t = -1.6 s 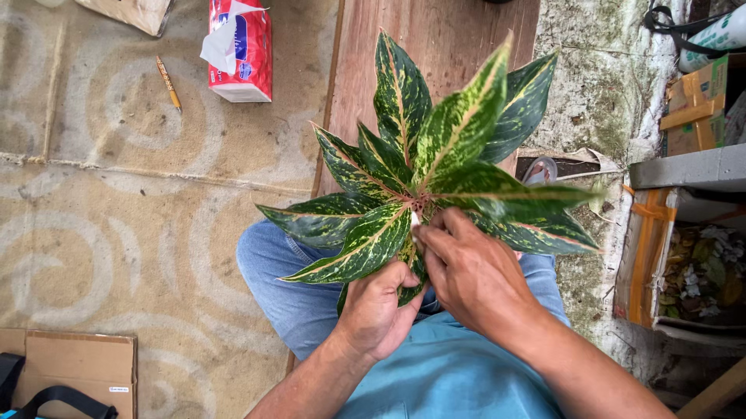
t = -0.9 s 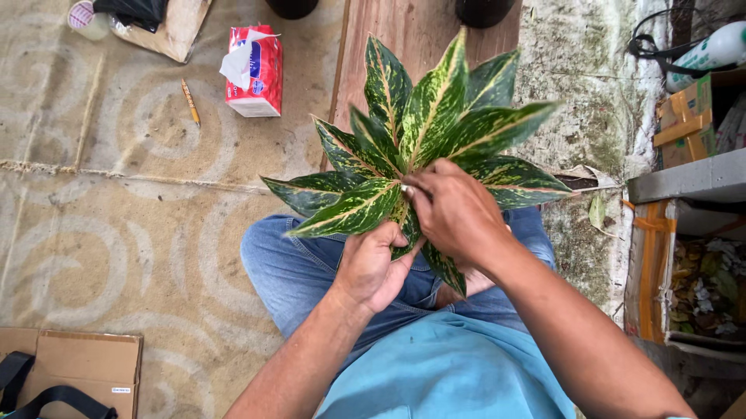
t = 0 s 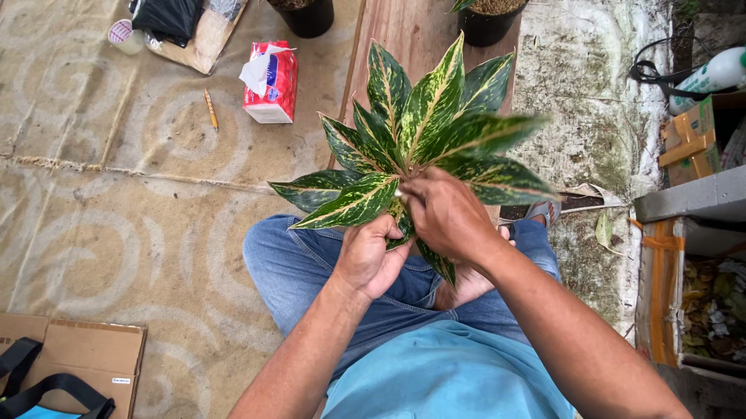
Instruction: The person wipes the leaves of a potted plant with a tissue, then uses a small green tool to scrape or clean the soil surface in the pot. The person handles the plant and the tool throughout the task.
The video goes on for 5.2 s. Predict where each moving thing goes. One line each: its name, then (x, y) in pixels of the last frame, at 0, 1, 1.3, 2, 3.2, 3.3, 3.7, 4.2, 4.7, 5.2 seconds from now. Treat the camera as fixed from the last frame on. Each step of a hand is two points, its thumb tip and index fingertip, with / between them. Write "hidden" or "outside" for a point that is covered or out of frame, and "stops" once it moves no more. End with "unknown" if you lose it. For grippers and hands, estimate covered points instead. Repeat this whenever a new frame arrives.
small white tissue wad: (399, 192) hidden hidden (387, 205) (407, 175) (410, 178) (404, 198) (399, 192) (426, 176) (411, 175)
left hand: (399, 226)/(396, 204) (394, 226)/(393, 204) (397, 231)/(400, 196) (335, 173)/(399, 162) (393, 218)/(397, 190) (393, 216)/(393, 192) (389, 217)/(386, 199) (389, 208)/(397, 187) (322, 236)/(360, 237) (313, 155)/(380, 170)
right hand: (406, 194)/(401, 186) (401, 198)/(399, 190) (407, 187)/(407, 180) (397, 209)/(396, 198) (416, 188)/(414, 180) (416, 196)/(415, 189) (410, 224)/(407, 211) (406, 217)/(405, 205) (444, 197)/(437, 181) (426, 182)/(400, 169)

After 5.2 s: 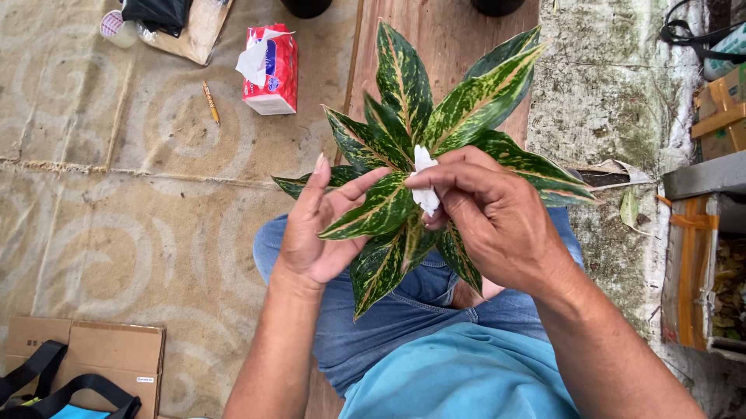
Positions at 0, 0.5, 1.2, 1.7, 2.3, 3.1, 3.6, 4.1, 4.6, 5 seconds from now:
small white tissue wad: (424, 182) (410, 182) (411, 182) (386, 211) (399, 188) (418, 182) (419, 175) (404, 217) (421, 230) (402, 223)
left hand: (317, 160)/(389, 172) (376, 214)/(409, 184) (397, 245)/(420, 187) (390, 241)/(412, 193) (381, 244)/(405, 200) (379, 239)/(409, 188) (385, 243)/(413, 191) (368, 208)/(411, 181) (391, 227)/(416, 177) (378, 206)/(411, 176)
right hand: (441, 188)/(412, 175) (411, 194)/(415, 176) (418, 194)/(420, 181) (404, 216)/(406, 207) (402, 204)/(404, 191) (425, 204)/(425, 191) (421, 184)/(425, 173) (406, 240)/(411, 222) (427, 252)/(429, 238) (406, 242)/(408, 223)

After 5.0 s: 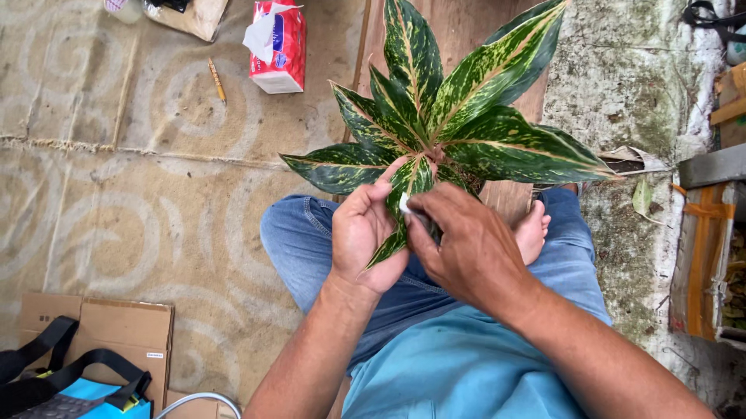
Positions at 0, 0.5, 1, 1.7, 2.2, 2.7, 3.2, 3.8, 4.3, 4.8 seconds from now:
potted plant with variegated leaves: (432, 151) (434, 153) (430, 151) (421, 158) stops
small white tissue wad: (406, 204) (389, 244) (368, 275) (425, 185) (407, 224) (414, 197) (398, 219) (403, 213) (408, 208) (394, 213)
left hand: (381, 187)/(415, 156) (336, 165)/(421, 157) (347, 161)/(421, 155) (316, 179)/(381, 170) (340, 231)/(361, 215) (392, 254)/(402, 214) (392, 263)/(403, 220) (394, 262)/(405, 210) (385, 242)/(399, 208) (313, 209)/(363, 175)
right hand: (410, 223)/(412, 204) (396, 263)/(397, 241) (374, 302)/(378, 275) (448, 213)/(443, 201) (421, 243)/(424, 227) (423, 203)/(427, 194) (408, 215)/(407, 208) (400, 211)/(404, 201) (418, 200)/(422, 190) (400, 208)/(404, 200)

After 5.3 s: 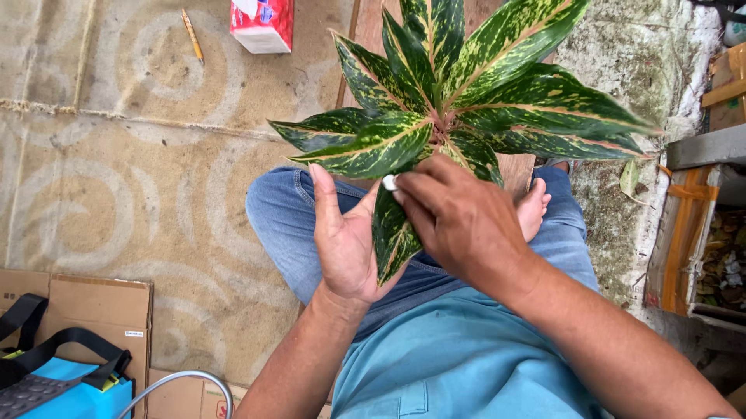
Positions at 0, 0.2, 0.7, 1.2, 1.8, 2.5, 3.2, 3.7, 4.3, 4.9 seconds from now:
small white tissue wad: (390, 183) (374, 215) (369, 298) (414, 161) (417, 177) (404, 221) (430, 157) hidden hidden (380, 196)
left hand: (312, 171)/(414, 154) (304, 169)/(409, 154) (397, 210)/(403, 205) (391, 215)/(404, 205) (311, 171)/(395, 158) (312, 167)/(397, 153) (330, 168)/(407, 159) (347, 175)/(397, 153) (327, 176)/(400, 151) (303, 174)/(400, 151)
right hand: (401, 200)/(402, 185) (390, 243)/(388, 226) (398, 316)/(374, 300) (426, 178)/(426, 163) (430, 195)/(428, 180) (414, 237)/(410, 218) (441, 168)/(445, 158) (438, 172)/(444, 164) (412, 179)/(418, 170) (393, 215)/(392, 198)

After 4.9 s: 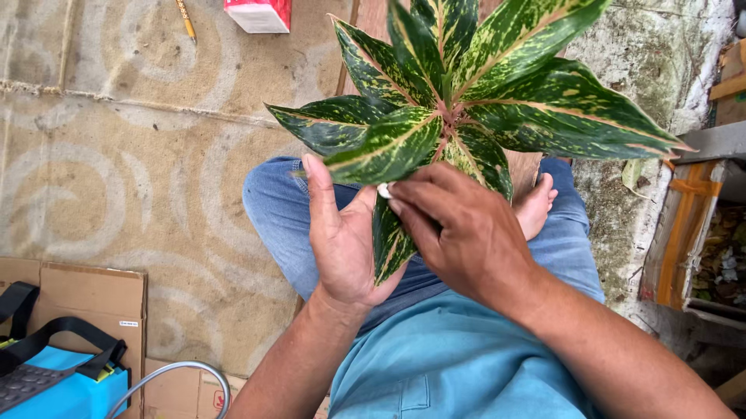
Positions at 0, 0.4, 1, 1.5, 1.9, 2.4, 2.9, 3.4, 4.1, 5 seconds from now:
small white tissue wad: (385, 190) (394, 182) (399, 201) (393, 244) (424, 165) (393, 247) (413, 170) (402, 254) hidden (395, 235)
left hand: (303, 166)/(405, 143) (295, 165)/(412, 141) (295, 160)/(402, 134) (299, 160)/(382, 130) (300, 154)/(401, 130) (308, 150)/(396, 126) (319, 156)/(417, 132) (311, 154)/(388, 127) (322, 173)/(358, 128) (316, 162)/(362, 123)
right hand: (398, 211)/(397, 193) (404, 196)/(403, 180) (409, 215)/(408, 197) (408, 261)/(398, 238) (433, 179)/(435, 165) (407, 269)/(403, 249) (418, 187)/(421, 172) (415, 262)/(406, 245) (430, 172)/(435, 166) (409, 251)/(403, 232)

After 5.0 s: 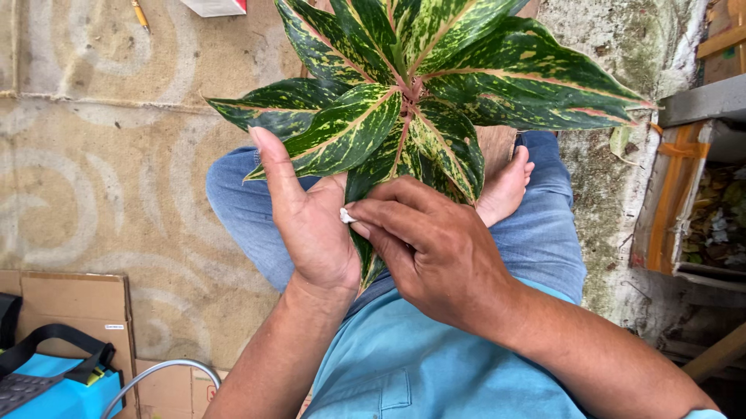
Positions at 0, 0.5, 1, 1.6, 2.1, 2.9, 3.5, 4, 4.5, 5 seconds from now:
potted plant with variegated leaves: (411, 93) (411, 93) (415, 88) (421, 91) (421, 91) (423, 110) (423, 90) (431, 86) (433, 75) (426, 57)
small white tissue wad: (346, 215) (355, 273) (377, 169) (603, 199) (548, 222) (490, 241) (481, 251) (477, 257) (474, 249) hidden
left hand: (255, 140)/(307, 96) (259, 136)/(326, 95) (260, 153)/(354, 119) (217, 177)/(248, 172) (311, 85)/(319, 84) (369, 108)/(378, 111) (394, 149)/(406, 144) (416, 154)/(428, 153) (434, 165)/(445, 165) (412, 144)/(421, 127)
right hand: (363, 231)/(354, 211) (371, 273)/(360, 253) (388, 186)/(390, 173) (617, 195)/(588, 178) (559, 216)/(536, 214) (492, 234)/(486, 246) (489, 246)/(472, 250) (485, 247)/(469, 253) (481, 244)/(465, 250) (436, 128)/(440, 94)

